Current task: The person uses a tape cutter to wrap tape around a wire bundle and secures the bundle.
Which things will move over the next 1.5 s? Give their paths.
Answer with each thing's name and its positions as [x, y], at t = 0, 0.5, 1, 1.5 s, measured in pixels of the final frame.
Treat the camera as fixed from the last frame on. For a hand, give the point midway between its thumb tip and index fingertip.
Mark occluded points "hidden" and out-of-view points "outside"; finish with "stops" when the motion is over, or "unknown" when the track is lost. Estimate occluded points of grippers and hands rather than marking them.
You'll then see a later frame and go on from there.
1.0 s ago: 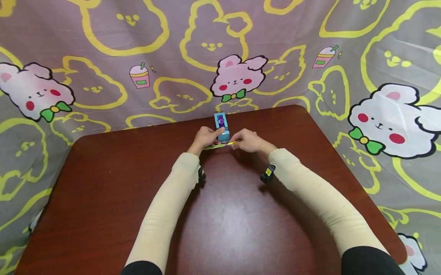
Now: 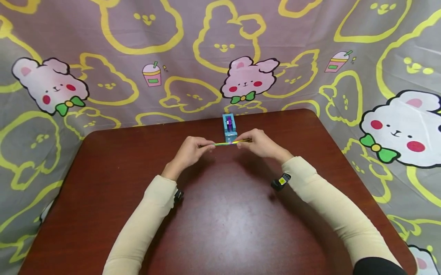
right hand: [235, 144] [228, 145] [226, 150] [228, 155]

